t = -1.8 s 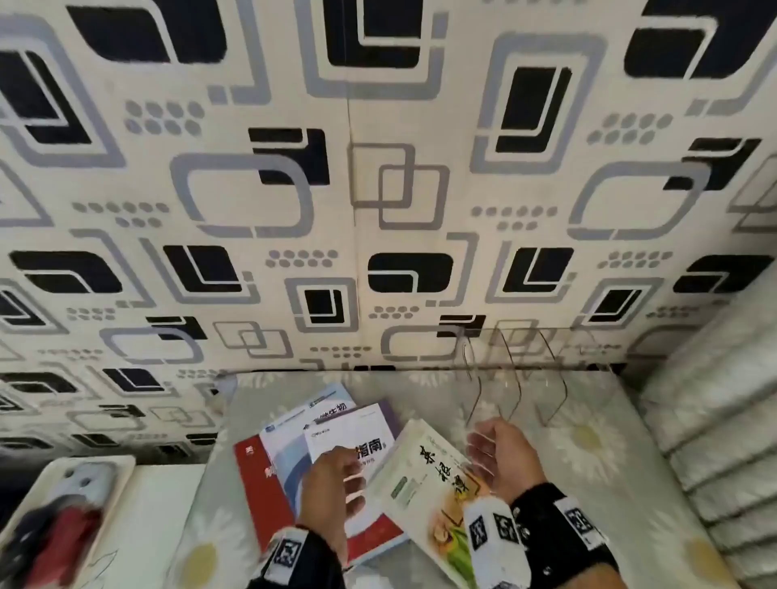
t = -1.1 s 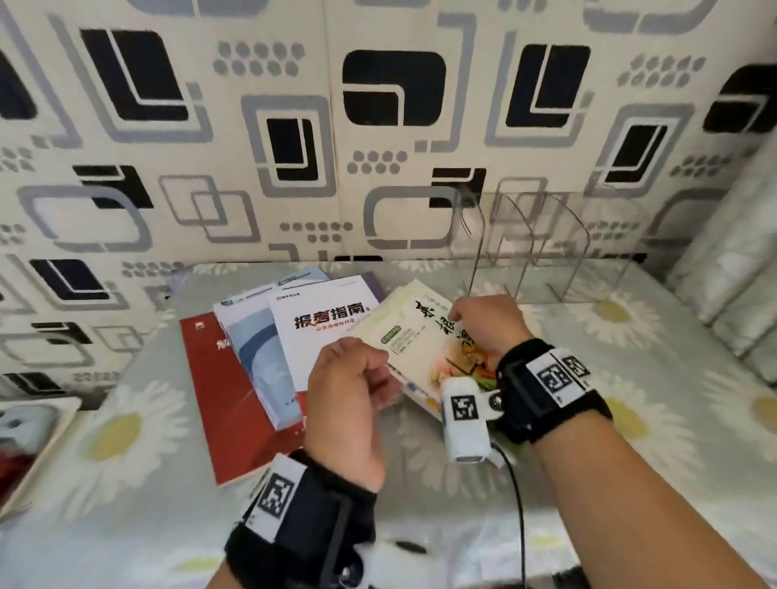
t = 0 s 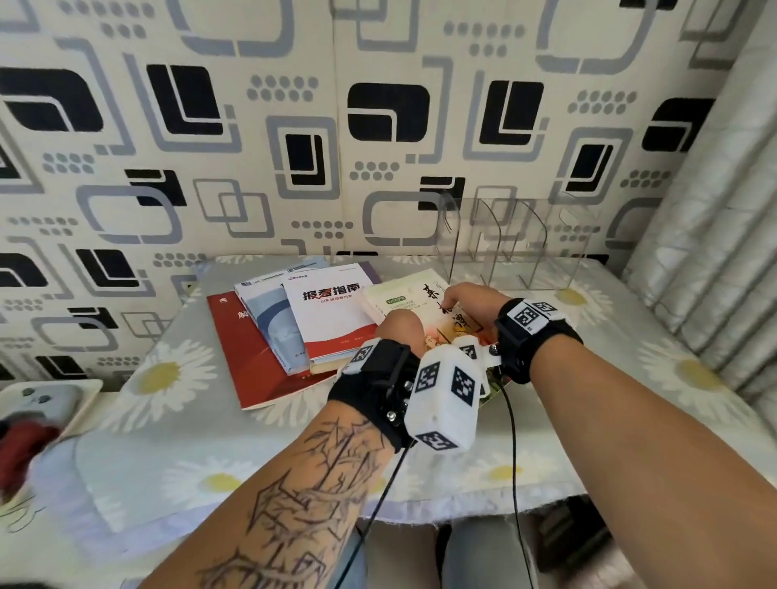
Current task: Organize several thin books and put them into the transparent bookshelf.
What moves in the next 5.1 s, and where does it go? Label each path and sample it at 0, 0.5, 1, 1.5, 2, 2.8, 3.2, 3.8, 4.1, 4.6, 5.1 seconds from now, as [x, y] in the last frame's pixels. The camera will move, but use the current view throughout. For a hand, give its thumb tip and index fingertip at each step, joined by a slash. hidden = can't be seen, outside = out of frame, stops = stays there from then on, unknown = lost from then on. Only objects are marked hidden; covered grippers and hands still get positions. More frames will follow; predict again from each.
stack of thin illustrated books: [427, 313] [464, 273] [471, 292] [472, 292] [489, 283] [601, 274] [585, 236] [540, 224] [537, 220] [536, 222] [541, 226]
left hand: [408, 317]/[425, 319] [431, 254]/[439, 253] [432, 286]/[443, 268] [454, 305]/[436, 271] [481, 335]/[464, 295] [446, 338]/[455, 327] [443, 337]/[449, 326] [443, 336]/[446, 326] [443, 336]/[447, 327] [446, 329]/[452, 321] [294, 296]/[301, 281]
right hand: [439, 308]/[444, 314] [490, 259]/[486, 262] [494, 294]/[500, 276] [481, 302]/[526, 279] [422, 301]/[492, 268] [602, 256]/[624, 264] [586, 224]/[608, 230] [537, 210]/[557, 212] [533, 209]/[554, 213] [542, 225]/[584, 216] [384, 296]/[389, 305]

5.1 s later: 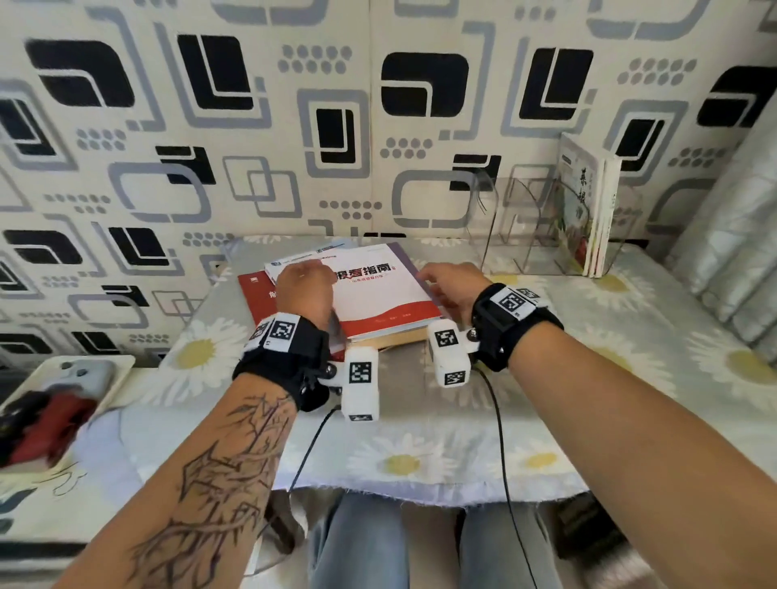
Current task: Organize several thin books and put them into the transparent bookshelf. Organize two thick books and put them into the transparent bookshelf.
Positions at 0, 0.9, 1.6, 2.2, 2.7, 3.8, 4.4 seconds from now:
pair of white and purple books: [376, 291] [392, 279] [468, 262] [483, 256] [514, 274] [558, 189] [538, 198]
left hand: [329, 275]/[334, 260] [372, 276]/[372, 273] [461, 285]/[450, 257] [479, 290]/[466, 255] [467, 326]/[483, 304] [434, 316]/[440, 306] [435, 315]/[442, 307]
right hand: [418, 277]/[422, 287] [419, 295]/[424, 287] [481, 285]/[505, 263] [444, 278]/[486, 251] [511, 266]/[528, 280] [556, 192]/[571, 189] [524, 202]/[548, 201]

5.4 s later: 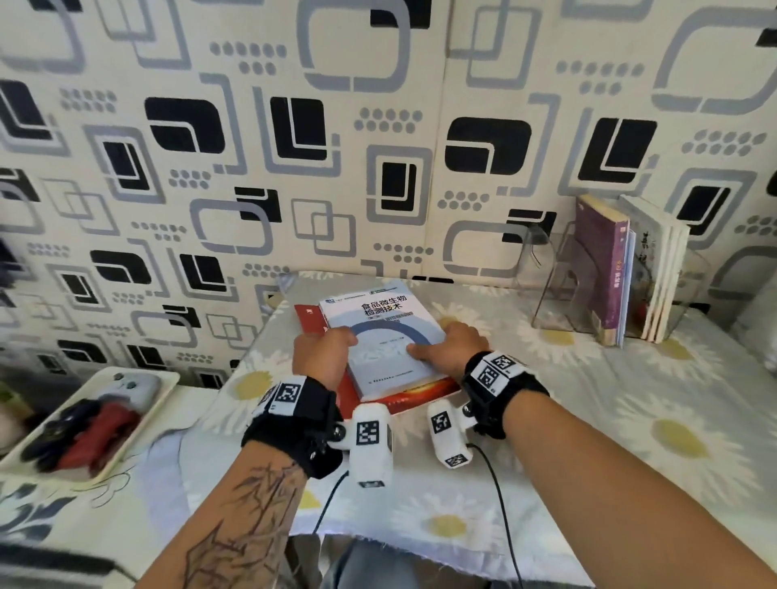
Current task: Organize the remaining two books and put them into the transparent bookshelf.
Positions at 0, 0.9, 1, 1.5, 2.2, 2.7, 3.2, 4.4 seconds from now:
pair of blue and red books: [382, 346] [501, 281] [523, 280] [538, 317] [556, 301] [609, 310] [629, 266] [554, 257]
left hand: [355, 336]/[346, 341] [461, 319]/[452, 274] [473, 322]/[465, 278] [508, 339]/[493, 316] [532, 379]/[518, 328] [471, 334]/[473, 335] [453, 343]/[453, 336] [450, 343]/[452, 334]
right hand: [399, 347]/[430, 338] [532, 316]/[529, 289] [563, 316]/[567, 285] [573, 341]/[592, 324] [484, 330]/[547, 299] [605, 312]/[617, 336] [638, 270]/[646, 281] [554, 275]/[575, 264]

